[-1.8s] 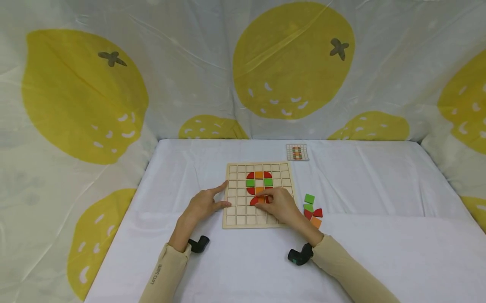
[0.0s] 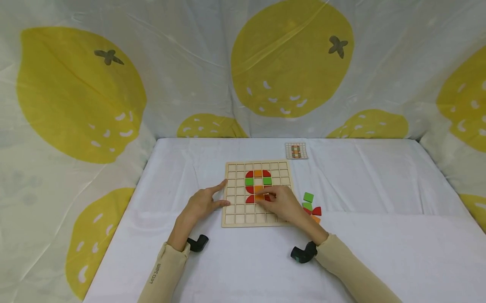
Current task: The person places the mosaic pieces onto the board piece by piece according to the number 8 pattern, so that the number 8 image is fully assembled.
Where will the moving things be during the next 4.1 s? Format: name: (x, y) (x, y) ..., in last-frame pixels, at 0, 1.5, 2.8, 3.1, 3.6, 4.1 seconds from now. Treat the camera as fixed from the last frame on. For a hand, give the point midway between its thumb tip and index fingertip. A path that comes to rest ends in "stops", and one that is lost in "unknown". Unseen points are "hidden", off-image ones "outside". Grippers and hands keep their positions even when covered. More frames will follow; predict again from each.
green square tile: (308, 197) (308, 196) (294, 196) (277, 203) (270, 207) (269, 207)
right hand: (252, 200) (305, 199) (293, 199) (275, 205) (267, 209) (267, 209)

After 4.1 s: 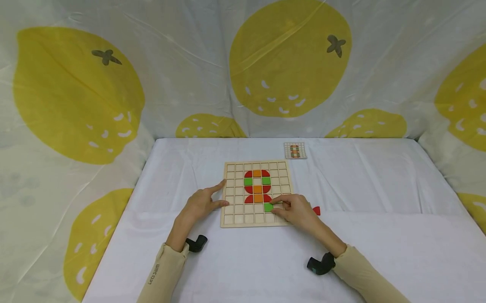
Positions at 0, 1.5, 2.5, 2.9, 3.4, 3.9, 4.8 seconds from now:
orange square tile: (313, 220) (313, 220) (313, 218) (312, 216) (310, 214) (293, 215) (297, 219)
right hand: (266, 209) (308, 208) (309, 222) (310, 219) (308, 216) (292, 218) (295, 222)

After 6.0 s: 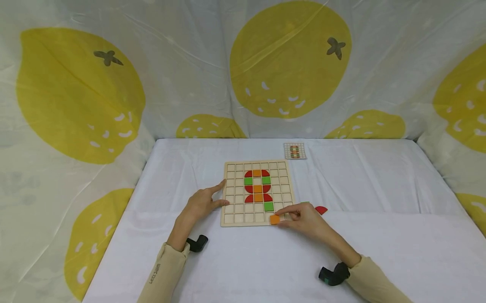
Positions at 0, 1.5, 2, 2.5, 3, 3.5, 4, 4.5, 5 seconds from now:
orange square tile: (274, 220) (259, 217) stops
right hand: (272, 222) (258, 219) (291, 211) (314, 210) (316, 211) (318, 212) (314, 216) (309, 215) (310, 215)

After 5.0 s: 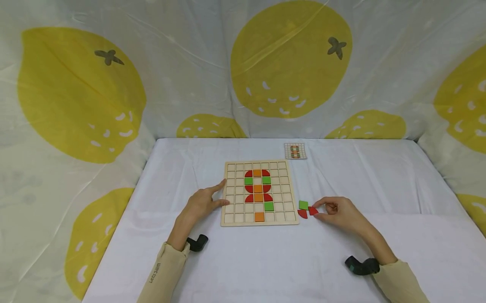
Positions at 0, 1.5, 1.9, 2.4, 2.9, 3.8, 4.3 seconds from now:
red quarter-circle tile: (313, 210) (316, 213) (314, 214) (301, 217) (282, 217) (270, 216) (269, 215)
right hand: (310, 215) (312, 217) (310, 218) (296, 220) (277, 220) (266, 218) (264, 218)

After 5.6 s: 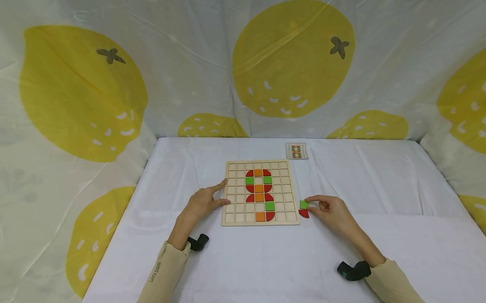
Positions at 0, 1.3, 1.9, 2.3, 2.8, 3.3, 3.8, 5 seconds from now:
green square tile: (304, 205) (278, 203) (255, 207) (252, 207) stops
right hand: (302, 207) (276, 206) (252, 209) (251, 208) (248, 208) (247, 208) (276, 206) (305, 213)

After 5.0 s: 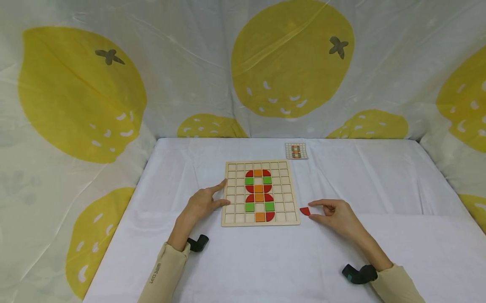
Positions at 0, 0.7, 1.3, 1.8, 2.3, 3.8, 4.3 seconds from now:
red quarter-circle tile: (305, 211) (304, 209) (272, 213) (249, 219) stops
right hand: (305, 214) (303, 213) (270, 217) (248, 221) stops

